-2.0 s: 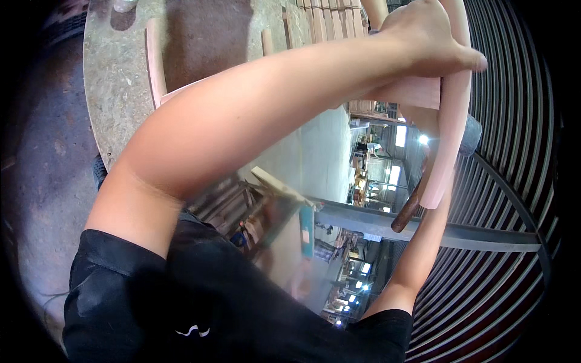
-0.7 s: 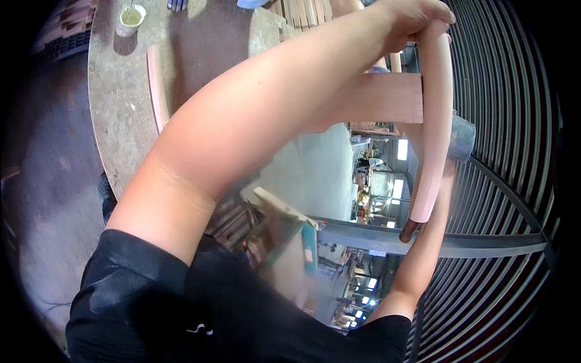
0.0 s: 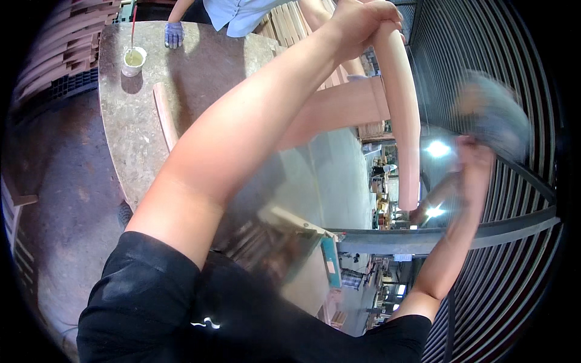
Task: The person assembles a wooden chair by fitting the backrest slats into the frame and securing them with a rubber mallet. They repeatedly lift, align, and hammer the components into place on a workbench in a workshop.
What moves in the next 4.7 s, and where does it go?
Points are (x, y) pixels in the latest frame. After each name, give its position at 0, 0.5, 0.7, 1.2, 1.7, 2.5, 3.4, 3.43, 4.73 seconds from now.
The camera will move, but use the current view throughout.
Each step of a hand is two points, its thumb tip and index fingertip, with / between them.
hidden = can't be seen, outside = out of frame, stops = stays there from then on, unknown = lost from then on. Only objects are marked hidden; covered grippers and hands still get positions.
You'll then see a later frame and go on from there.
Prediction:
rubber mallet with wooden handle: (486, 127) (513, 146) (521, 207) (453, 113) (504, 117) (364, 205) (326, 124) (323, 120) (321, 113)
slatted wooden chair frame: (322, 111) (311, 109) (311, 113) (310, 105) (308, 105) (298, 111) (375, 133) (375, 133) (308, 112)
left hand: (397, 14)/(398, 18) (393, 11)/(395, 13) (394, 15)/(397, 16) (384, 7)/(391, 12) (388, 5)/(392, 6) outside (393, 167)/(404, 157) (391, 159)/(405, 150) (344, 100)/(351, 82)
right hand: (444, 141)/(446, 139) (493, 158)/(493, 157) (545, 180)/(543, 177) (446, 142)/(446, 135) (481, 124)/(479, 130) (349, 206)/(351, 207) (305, 135)/(305, 138) (304, 131)/(304, 134) (230, 128)/(220, 124)

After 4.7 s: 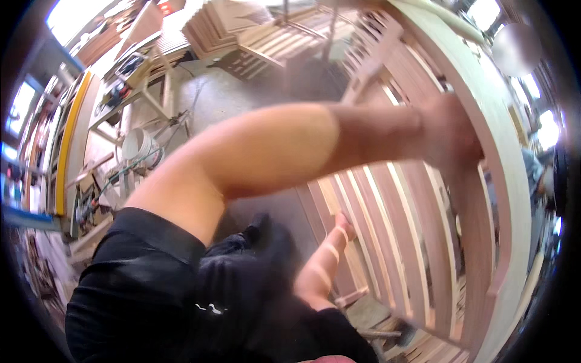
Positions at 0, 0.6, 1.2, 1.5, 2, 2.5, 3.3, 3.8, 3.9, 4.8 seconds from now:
slatted wooden chair frame: (418, 209) (227, 93) (69, 332) (71, 343) (76, 329) (82, 327) (76, 316) (81, 319) (87, 325) (89, 323)
left hand: (454, 170)/(471, 148) (22, 170)/(20, 158) unknown
right hand: (361, 226)/(362, 216) (332, 135)/(322, 124) (50, 262)/(48, 262) (52, 268)/(52, 270) (56, 260)/(59, 258) (56, 257)/(59, 256) (58, 249)/(61, 252) (63, 253)/(67, 255) (66, 259)/(69, 260) (71, 251)/(71, 235)

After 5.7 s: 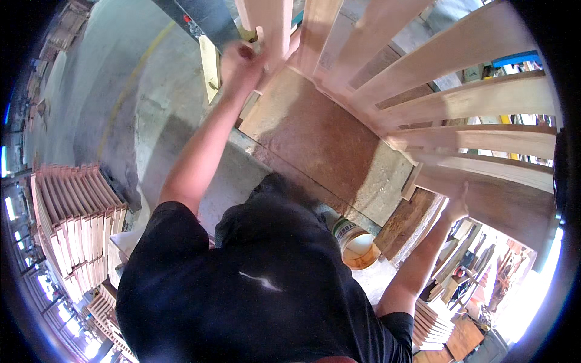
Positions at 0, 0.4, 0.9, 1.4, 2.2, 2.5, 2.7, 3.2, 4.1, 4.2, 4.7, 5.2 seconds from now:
slatted wooden chair frame: (413, 73) (418, 77) (415, 73) (419, 64) (418, 109) (406, 104) (412, 107) (422, 109) (429, 99) (432, 100) (418, 79) (424, 85)
left hand: (276, 53)/(262, 50) (283, 32)/(266, 31) (275, 37)/(264, 32) (272, 41)/(280, 34) (268, 39)/(265, 30) (263, 37)/(257, 33) (292, 66)/(286, 58) (339, 17)/(323, 5) (332, 15)/(322, 15) (336, 15)/(323, 15) (336, 14)/(312, 2) (341, 25)/(314, 16)
right hand: (462, 186)/(461, 192) (462, 190)/(465, 187) (367, 110)/(384, 99) (380, 35)/(368, 37) (351, 75)/(355, 72) (439, 205)/(439, 213) (454, 192)/(449, 198) (458, 184)/(454, 189) (460, 179)/(457, 186) (461, 179)/(456, 188) (462, 176)/(455, 194) (462, 177)/(451, 195)

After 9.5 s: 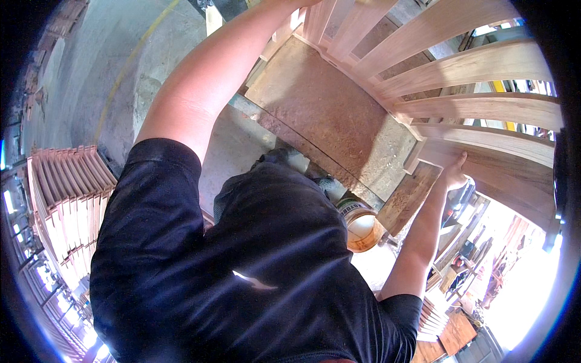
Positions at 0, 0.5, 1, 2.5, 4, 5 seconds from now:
slatted wooden chair frame: (427, 50) (429, 50) (421, 74) (417, 81) (418, 68) (415, 73)
right hand: (463, 149)/(457, 170) (465, 150)/(460, 166) (462, 150)/(456, 166) (454, 147)/(456, 164) (455, 154)/(454, 164) (451, 153)/(459, 152)

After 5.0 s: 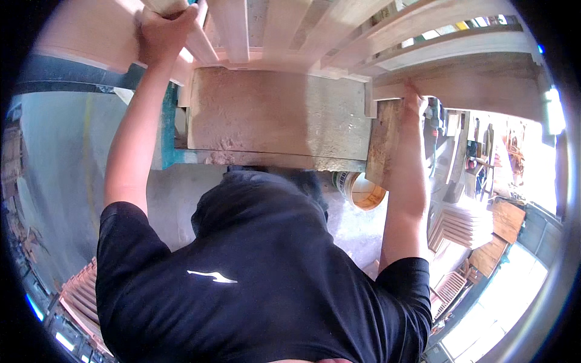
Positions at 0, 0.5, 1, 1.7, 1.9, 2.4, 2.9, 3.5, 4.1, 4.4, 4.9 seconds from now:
slatted wooden chair frame: (322, 32) (318, 37) (323, 36) (323, 33) (320, 30) (273, 17) (294, 12) (289, 7) (314, 3) (314, 6) (291, 11)
left hand: (195, 6)/(175, 10) (191, 1)/(183, 1) (190, 4)/(183, 15) outside/(188, 7) (190, 15)/(181, 17) outside/(162, 0) outside/(158, 0) (168, 2)/(161, 4) outside/(167, 6) (188, 2)/(171, 6) (187, 4)/(162, 8)
right hand: (405, 81)/(412, 75) (400, 79)/(406, 76) (397, 80)/(403, 79) (402, 84)/(409, 83) (400, 80)/(404, 79) (396, 77)/(403, 82) (395, 80)/(400, 81) (396, 77)/(398, 79) (401, 119)/(409, 116) (398, 116)/(410, 115) (414, 77)/(412, 78)

